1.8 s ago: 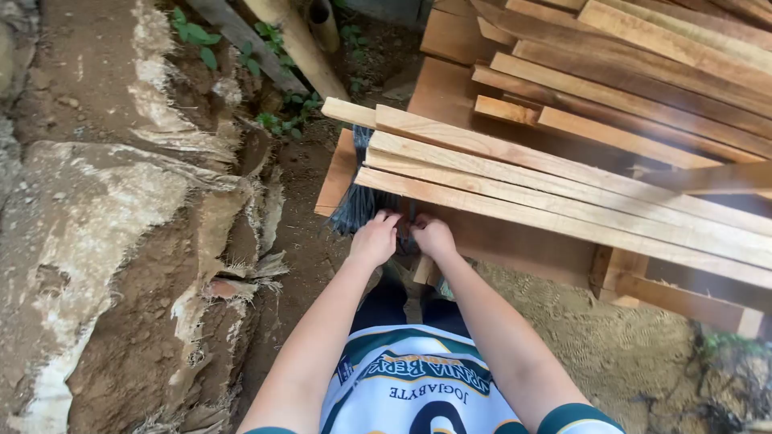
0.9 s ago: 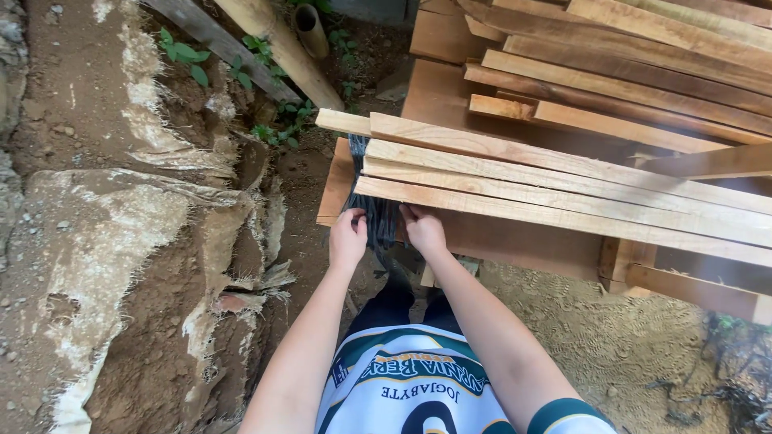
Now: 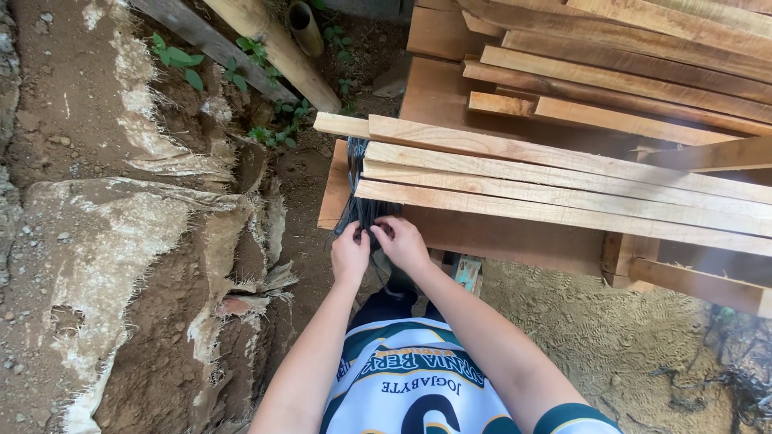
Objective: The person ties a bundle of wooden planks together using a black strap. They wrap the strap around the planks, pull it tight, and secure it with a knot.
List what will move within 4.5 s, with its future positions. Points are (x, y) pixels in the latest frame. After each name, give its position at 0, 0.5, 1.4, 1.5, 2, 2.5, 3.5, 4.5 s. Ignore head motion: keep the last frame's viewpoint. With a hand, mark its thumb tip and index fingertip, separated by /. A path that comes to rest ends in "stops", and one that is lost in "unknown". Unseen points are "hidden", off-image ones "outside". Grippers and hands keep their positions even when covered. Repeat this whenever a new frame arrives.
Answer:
black plastic strap: hidden hidden (486, 152) (530, 131) (598, 189) (477, 181) (504, 183) (592, 183)
left hand: (362, 236)/(361, 227) (363, 221)/(357, 217) (348, 201)/(349, 191) (348, 201)/(348, 191) (358, 183)/(354, 177) (362, 203)/(351, 180) (401, 221)/(370, 206) (588, 216)/(586, 201)
right hand: (374, 231)/(377, 223) (369, 231)/(371, 225) (486, 173)/(497, 171) (520, 164)/(535, 166) (664, 155)/(646, 151) (479, 194)/(470, 191) (508, 195)/(498, 195) (594, 220)/(591, 200)

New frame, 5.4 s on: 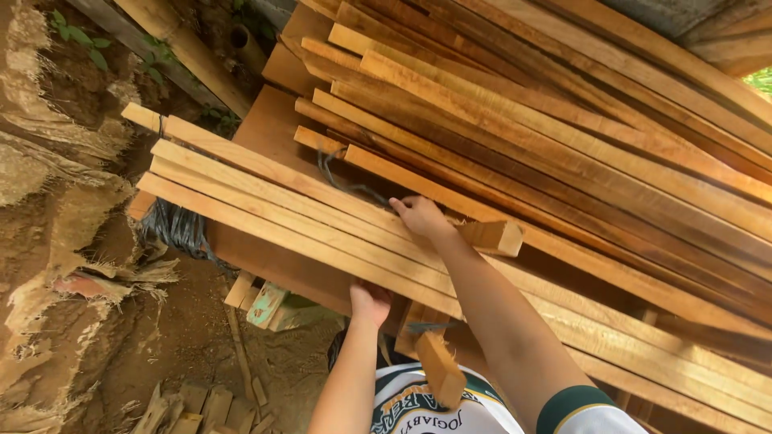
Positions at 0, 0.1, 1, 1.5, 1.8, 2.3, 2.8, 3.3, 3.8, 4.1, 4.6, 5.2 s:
black plastic strap: (362, 190) (331, 175) (364, 319) (370, 355) (376, 314) (373, 224) (413, 189) (399, 252) (408, 255) (405, 253) (398, 250) (393, 254)
left hand: (361, 275)/(372, 263) (363, 269)/(375, 258) (380, 307)/(396, 315) (383, 331)/(394, 330) (387, 299)/(391, 280) (399, 249)/(416, 245) (400, 256)/(404, 288) (424, 202)/(404, 223) (420, 223)/(415, 228) (414, 253)/(404, 251) (400, 244)/(399, 246) (398, 253)/(395, 247)
right hand: (393, 200)/(397, 212) (393, 194)/(402, 216) (400, 221)/(407, 228) (419, 263)/(429, 269) (412, 274)/(411, 272) (405, 245)/(405, 222) (416, 218)/(406, 222) (404, 238)/(403, 237) (414, 221)/(413, 242) (414, 217)/(411, 233) (412, 244)/(406, 232) (403, 253)/(399, 248)

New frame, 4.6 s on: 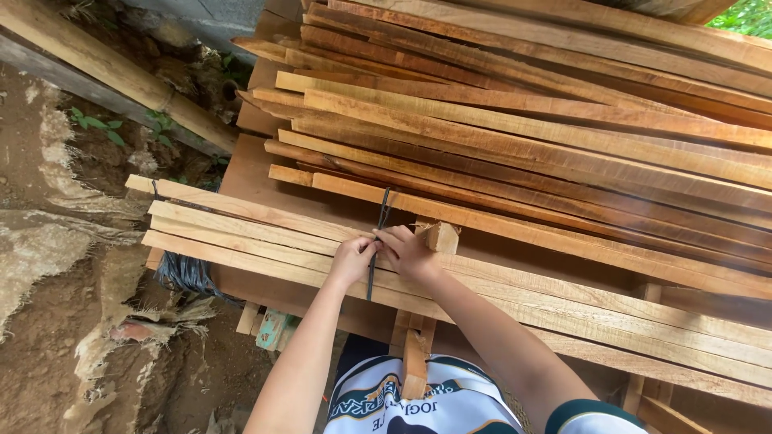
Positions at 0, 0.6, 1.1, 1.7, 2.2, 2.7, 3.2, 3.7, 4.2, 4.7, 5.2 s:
black plastic strap: (375, 253) (371, 257) (370, 261) (367, 258) (376, 255) (383, 244) (376, 252) (384, 245) (383, 257) (393, 235) (382, 247)
left hand: (378, 247)/(380, 249) (371, 256)/(370, 251) (371, 257)/(373, 252) (369, 253)/(372, 251) (381, 232)/(376, 236) (380, 260)/(384, 277) (372, 210)/(376, 226) (382, 255)/(380, 280) (370, 227)/(379, 218) (384, 243)/(388, 256) (383, 241)/(375, 265)
right hand: (385, 245)/(377, 235) (383, 255)/(380, 251) (386, 256)/(383, 255) (378, 256)/(370, 248) (387, 217)/(383, 228) (388, 214)/(392, 221) (385, 215)/(393, 223) (393, 212)/(407, 216) (392, 215)/(402, 224) (400, 224)/(403, 226) (398, 215)/(390, 216)

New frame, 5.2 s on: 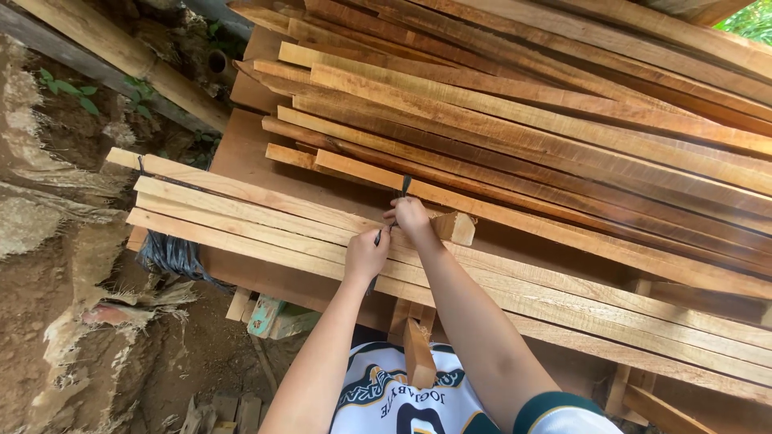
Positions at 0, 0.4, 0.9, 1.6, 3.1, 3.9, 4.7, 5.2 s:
right hand: (400, 202)/(391, 203) (389, 219)/(390, 231) (398, 161)/(384, 171) (385, 238)/(395, 241) (384, 226)/(389, 226) (387, 207)/(382, 217) (389, 216)/(393, 224) (389, 218)/(391, 216)

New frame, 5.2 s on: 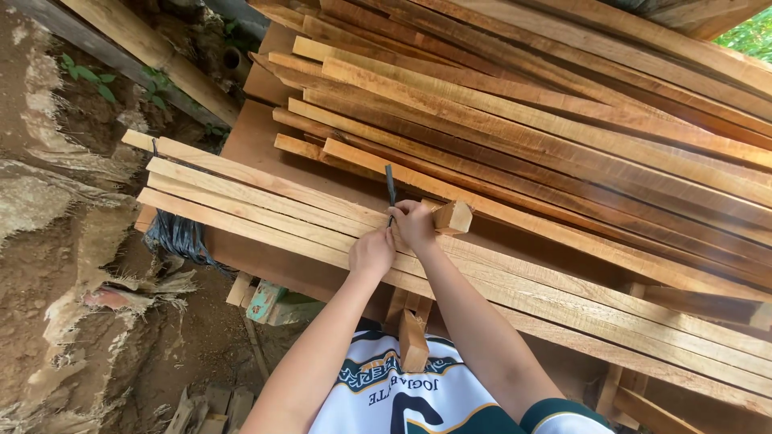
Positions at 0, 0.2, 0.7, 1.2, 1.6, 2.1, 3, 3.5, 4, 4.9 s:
left hand: (389, 229)/(387, 245) (380, 229)/(388, 238) (372, 274)/(380, 297) (355, 165)/(349, 167) (374, 154)/(372, 146) (375, 207)/(379, 208) (381, 210)/(382, 210) (378, 209)/(378, 209) (378, 203)/(377, 204) (386, 207)/(378, 207)
right hand: (389, 212)/(392, 210) (393, 205)/(390, 208) (393, 196)/(390, 202) (381, 200)/(386, 205) (383, 202)/(382, 211) (387, 194)/(386, 206) (394, 214)/(391, 213) (391, 216)/(384, 206) (405, 231)/(400, 227) (397, 184)/(387, 190)

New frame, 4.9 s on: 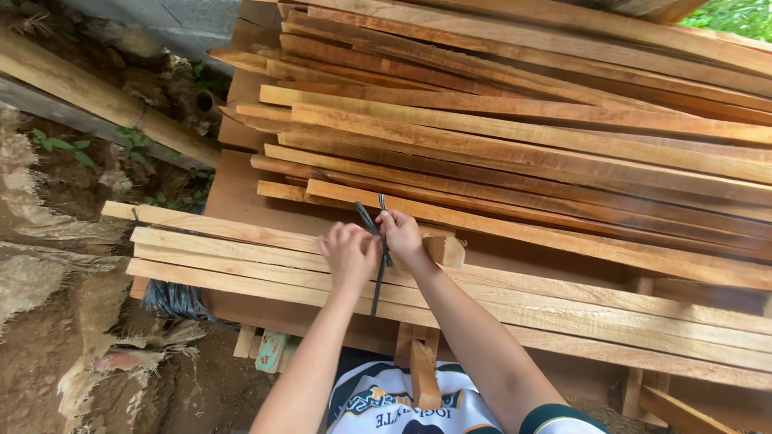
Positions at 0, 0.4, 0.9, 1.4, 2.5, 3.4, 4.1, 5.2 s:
black plastic strap: hidden hidden hidden hidden hidden hidden (165, 256) (432, 322)
left hand: (379, 239)/(371, 239) (382, 245)/(376, 249) (371, 246)/(373, 245) (381, 248)/(378, 251) (370, 290)/(353, 259) (194, 297)/(191, 290) (183, 264)/(190, 267) (387, 296)/(389, 292)
right hand: (387, 211)/(377, 219) (376, 207)/(368, 216) (366, 225)/(378, 216) (379, 216)/(373, 232) (373, 299)/(387, 250) (196, 305)/(202, 294) (177, 294)/(187, 275) (434, 304)/(429, 314)

